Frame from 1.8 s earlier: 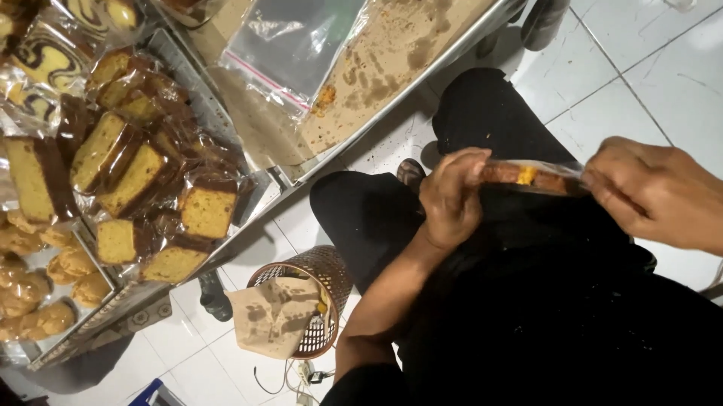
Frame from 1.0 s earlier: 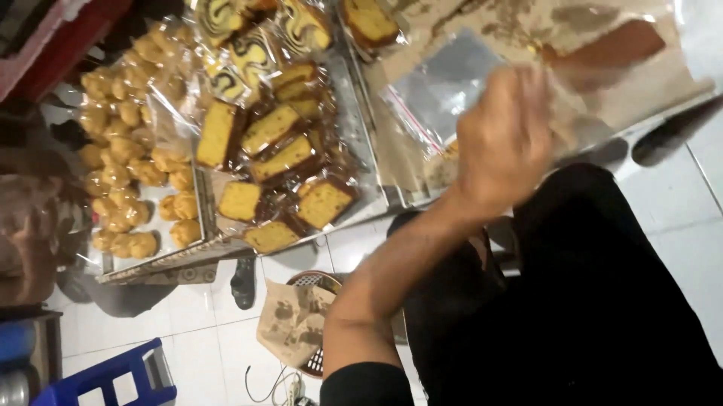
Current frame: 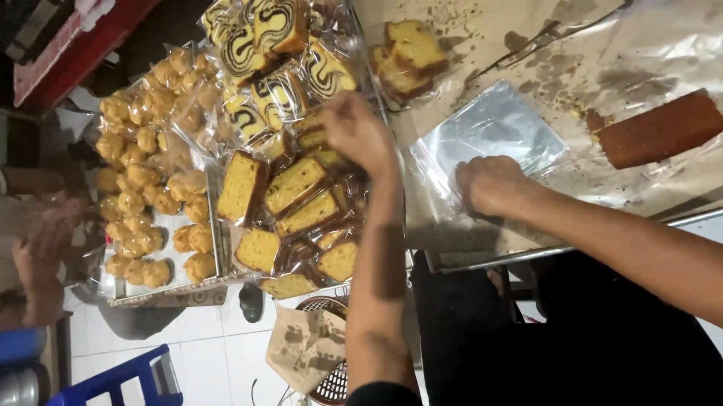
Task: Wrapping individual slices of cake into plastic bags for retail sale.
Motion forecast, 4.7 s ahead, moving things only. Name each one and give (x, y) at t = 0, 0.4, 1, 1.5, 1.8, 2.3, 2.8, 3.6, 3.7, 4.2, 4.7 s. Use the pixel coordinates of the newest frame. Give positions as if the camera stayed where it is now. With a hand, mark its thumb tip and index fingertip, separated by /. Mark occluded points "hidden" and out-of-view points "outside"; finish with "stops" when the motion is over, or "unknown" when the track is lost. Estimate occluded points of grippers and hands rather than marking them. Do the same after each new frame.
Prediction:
clear plastic bag: hidden hidden hidden hidden hidden hidden (599, 144) (628, 203) (647, 233) (658, 325) (696, 353)
left hand: (355, 93)/(353, 91) (467, 188)/(467, 184) (531, 181)/(523, 159) (593, 229)/(580, 199) (588, 217)/(570, 180) (518, 165)/(480, 135) (533, 160)/(519, 98) (576, 174)/(556, 152) (597, 212)/(550, 134) (624, 294)/(598, 292) (653, 369)/(650, 354)
right hand: (464, 188)/(467, 179) (589, 70)/(623, 37) (660, 70)/(651, 59) (577, 125)/(593, 91) (605, 147)/(589, 139) (554, 143)/(546, 128) (615, 111)/(606, 110) (633, 194)/(627, 174) (662, 222)/(652, 216) outside outside

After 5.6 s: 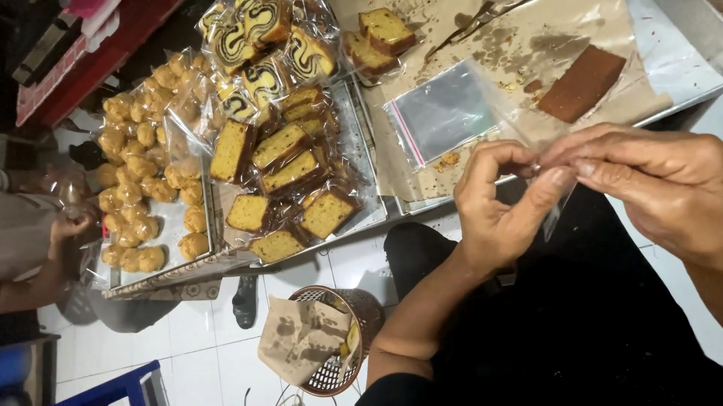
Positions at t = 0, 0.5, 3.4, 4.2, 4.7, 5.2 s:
clear plastic bag: (537, 164) (556, 133) (441, 46) (451, 70) (551, 258) (568, 309)
yellow cake slice with brown crust: hidden hidden outside outside (668, 151) (650, 250)
left hand: (562, 177)/(534, 155) (509, 153)/(503, 141) (424, 59)/(423, 54) (421, 73)/(421, 55) (518, 238)/(518, 233) (572, 276)/(583, 271)
right hand: (585, 170)/(561, 172) (616, 111)/(602, 113) outside outside (690, 158)/(688, 125) (670, 261)/(677, 236)

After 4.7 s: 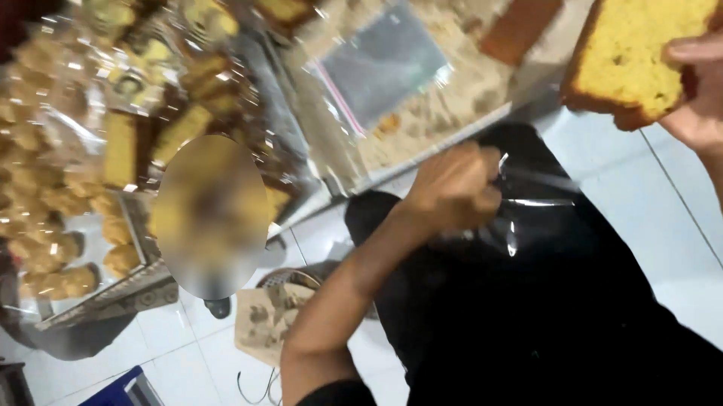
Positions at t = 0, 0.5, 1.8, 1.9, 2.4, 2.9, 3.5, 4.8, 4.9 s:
clear plastic bag: (520, 209) (547, 245) (540, 256) (541, 255) (544, 250) (541, 246) (554, 239) (518, 239) (518, 239)
yellow cake slice with brown crust: (638, 54) (625, 168) (577, 211) (577, 211) (580, 209) (579, 208) (606, 183) (573, 213) (573, 215)
left hand: (481, 193)/(481, 187) (548, 211)/(558, 201) (535, 214)/(519, 202) (534, 220)/(518, 194) (537, 235)/(541, 226) (531, 223)/(517, 229) (541, 207)/(542, 202) (509, 195)/(522, 187) (507, 193)/(523, 189)
right hand: (665, 59)/(661, 15) (647, 176)/(653, 147) (596, 218)/(580, 171) (596, 219)/(581, 172) (599, 217)/(587, 169) (597, 215)/(587, 167) (624, 191)/(626, 141) (583, 216)/(567, 179) (580, 214)/(567, 183)

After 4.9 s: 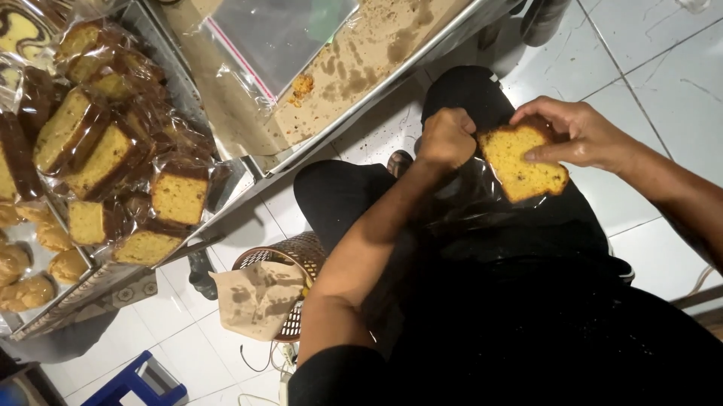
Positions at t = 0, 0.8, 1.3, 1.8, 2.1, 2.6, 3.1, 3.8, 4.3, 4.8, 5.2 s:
clear plastic bag: (469, 194) (464, 195) (469, 192) (467, 193) (465, 193) (464, 190) (468, 203) (452, 213) (467, 203) (489, 237) (485, 242)
yellow cake slice with brown crust: (523, 161) (527, 177) (526, 181) (521, 185) (518, 186) (503, 179) (489, 184) (465, 184) (475, 174) (489, 239) (488, 252)
left hand: (453, 144)/(471, 137) (472, 145)/(475, 145) (477, 145)/(483, 141) (471, 150)/(481, 153) (476, 150)/(485, 153) (501, 150)/(497, 141) (481, 156)/(482, 152) (433, 142)/(446, 155) (426, 144)/(443, 143) (432, 228)/(451, 217) (442, 257)/(454, 238)
right hand: (531, 159)/(515, 126) (531, 165)/(504, 147) (526, 171)/(498, 151) (523, 176)/(494, 155) (521, 177)/(491, 159) (512, 166)/(507, 121) (554, 179)/(549, 178) (510, 196)/(504, 184) (531, 177)/(517, 164) (555, 237)/(528, 220) (545, 242)/(519, 227)

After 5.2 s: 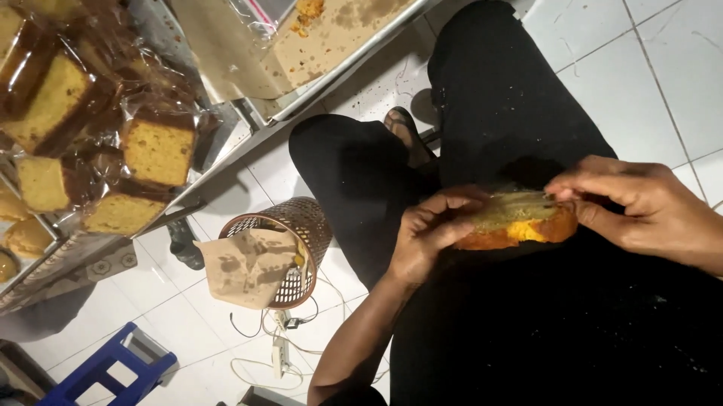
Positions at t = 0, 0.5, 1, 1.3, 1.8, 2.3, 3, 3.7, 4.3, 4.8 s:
clear plastic bag: (514, 211) (507, 205) (503, 210) (501, 211) (494, 208) (496, 213) (491, 217) (478, 156) (492, 126) (491, 109)
yellow cake slice with brown crust: (516, 222) (509, 218) (510, 221) (505, 223) (500, 218) (501, 220) (495, 226) (473, 163) (494, 136) (492, 127)
left hand: (469, 226)/(480, 206) (462, 220)/(465, 208) (488, 229)/(471, 210) (475, 208)/(469, 207) (445, 218)/(455, 203) (431, 231)/(444, 223) (432, 247)/(441, 223) (466, 212)/(456, 206) (517, 185)/(499, 131) (512, 155)/(487, 99)
right hand: (577, 211)/(550, 195) (581, 201)/(561, 189) (572, 205)/(550, 197) (563, 211)/(542, 201) (569, 208)/(556, 203) (568, 205)/(555, 196) (561, 202)/(552, 201) (554, 186)/(538, 180) (573, 135)/(563, 133) (534, 177)/(560, 141)

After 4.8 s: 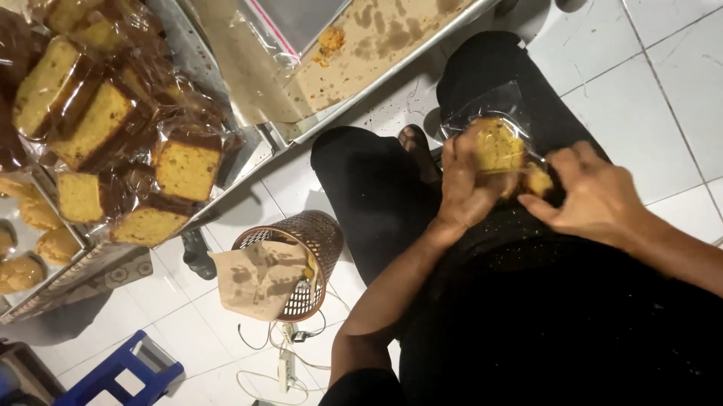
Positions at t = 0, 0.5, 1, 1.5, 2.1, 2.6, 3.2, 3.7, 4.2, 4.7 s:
clear plastic bag: (494, 133) (506, 144) (519, 162) (520, 170) (504, 165) (506, 155) (521, 158) (520, 161) (525, 164) (518, 170)
yellow cake slice with brown crust: (495, 150) (505, 156) (508, 167) (512, 174) (493, 164) (498, 158) (511, 158) (513, 160) (520, 165) (509, 170)
small broken cake piece: (538, 179) (551, 168) (594, 135) hidden hidden hidden hidden hidden hidden hidden
left hand: (513, 177)/(490, 124) (477, 157)/(463, 130) (495, 155)/(474, 117) (486, 140)/(486, 131) (447, 133)/(455, 133) (450, 124)/(463, 129) (462, 123)/(470, 123) (460, 124)/(468, 128) (467, 124)/(475, 128) (466, 140)/(477, 136)
right hand: (534, 198)/(559, 165) (563, 192)/(555, 173) (616, 150)/(604, 138) (605, 74)/(610, 55) (544, 173)/(533, 156) (549, 164)/(533, 132) (556, 162)/(551, 122) (571, 165)/(570, 157) (569, 159)/(572, 150) (542, 173)/(539, 141)

